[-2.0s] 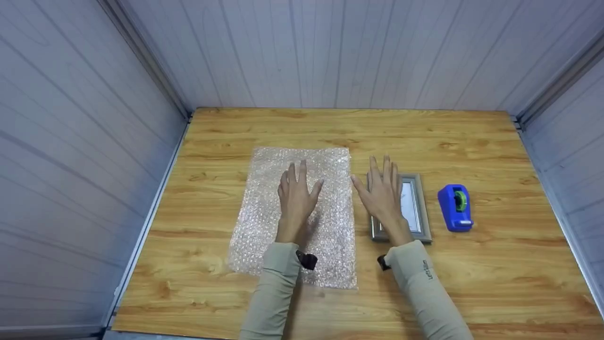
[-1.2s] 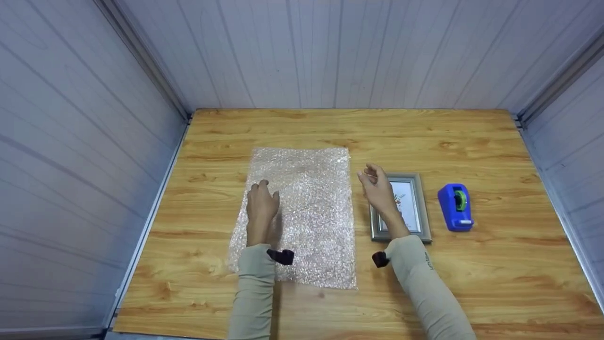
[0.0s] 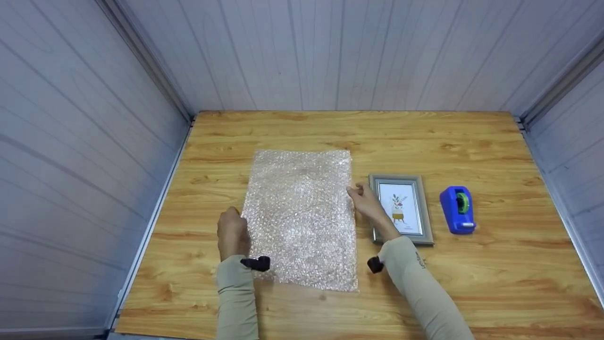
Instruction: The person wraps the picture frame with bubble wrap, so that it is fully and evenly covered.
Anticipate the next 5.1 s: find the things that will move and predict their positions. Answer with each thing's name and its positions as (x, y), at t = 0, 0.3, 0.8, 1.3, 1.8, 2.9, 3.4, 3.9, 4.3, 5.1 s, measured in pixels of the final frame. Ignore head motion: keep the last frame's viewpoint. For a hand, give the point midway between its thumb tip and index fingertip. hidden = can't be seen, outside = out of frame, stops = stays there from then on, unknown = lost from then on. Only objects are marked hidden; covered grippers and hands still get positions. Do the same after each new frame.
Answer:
left hand: (235, 219) (236, 222) (236, 218) (236, 219) (237, 220) (238, 217) (239, 215) (238, 214) (240, 214) (249, 207)
right hand: (349, 184) (350, 187) (348, 191) (349, 191) (346, 191) (352, 195) (352, 198) (353, 197) (351, 195) (351, 181)

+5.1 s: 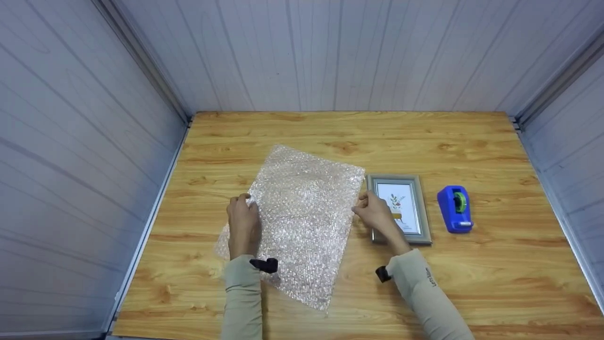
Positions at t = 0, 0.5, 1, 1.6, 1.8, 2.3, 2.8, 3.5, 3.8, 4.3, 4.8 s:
left hand: (249, 199) (276, 195) (300, 195) (316, 196) (321, 198) (333, 203) (344, 208) (355, 215) (362, 219) (370, 232) (372, 230)
right hand: (353, 202) (365, 197) (382, 197) (396, 196) (400, 195) (412, 198) (422, 201) (423, 205) (424, 206) (422, 209) (421, 212)

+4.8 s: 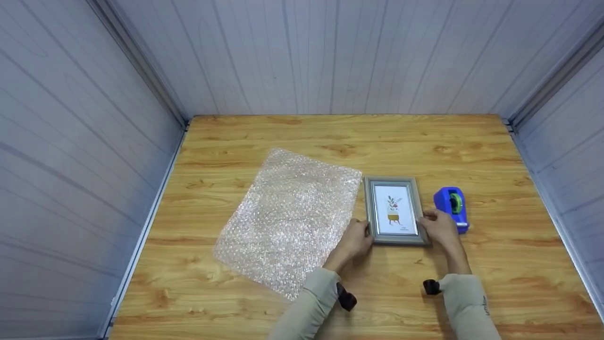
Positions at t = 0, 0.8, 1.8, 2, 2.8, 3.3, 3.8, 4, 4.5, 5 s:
gray picture frame: (394, 211) (395, 210) (394, 203) (391, 202) (379, 195) (368, 193) (354, 193) (350, 193) (337, 194) (324, 197)
left hand: (370, 231) (369, 228) (365, 218) (362, 217) (349, 212) (339, 211) (325, 211) (320, 212) (309, 213) (296, 219)
right hand: (418, 214) (419, 215) (419, 209) (416, 208) (405, 202) (395, 200) (380, 200) (375, 199) (362, 200) (349, 203)

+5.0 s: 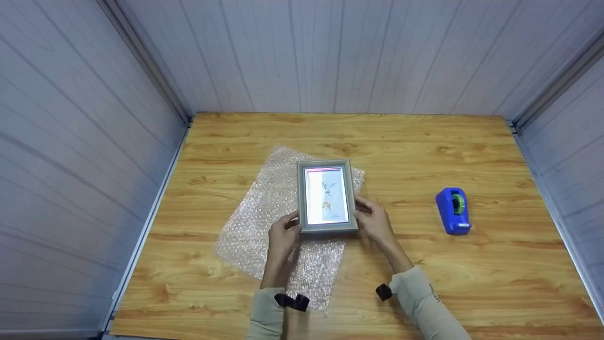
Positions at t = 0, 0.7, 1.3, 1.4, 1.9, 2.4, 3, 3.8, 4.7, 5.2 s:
gray picture frame: (327, 195) (313, 198) (305, 200) (304, 200) (300, 202) stops
left hand: (298, 217) (285, 221) (280, 222) (279, 222) (276, 223) (274, 224) stops
right hand: (351, 202) (338, 203) (331, 206) (330, 206) (326, 207) stops

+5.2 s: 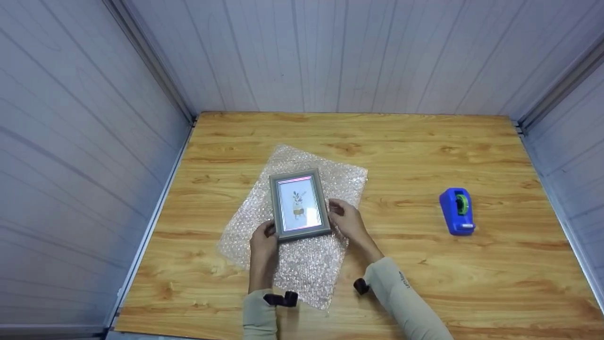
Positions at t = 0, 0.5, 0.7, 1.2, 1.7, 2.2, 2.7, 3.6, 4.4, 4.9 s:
left hand: (275, 225) (274, 225) (275, 225) (275, 225) (275, 226) (276, 225) (275, 224) (275, 225) (268, 223) (229, 226)
right hand: (326, 204) (357, 187) (359, 187) (358, 186) (352, 185) (332, 185) (310, 192) (301, 208) stops

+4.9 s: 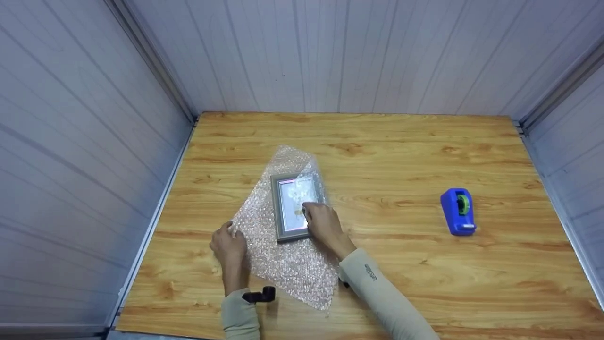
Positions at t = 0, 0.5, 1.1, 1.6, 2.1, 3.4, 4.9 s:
left hand: (231, 226) (218, 231) (221, 230) (236, 219) (254, 207) (298, 208) (304, 217)

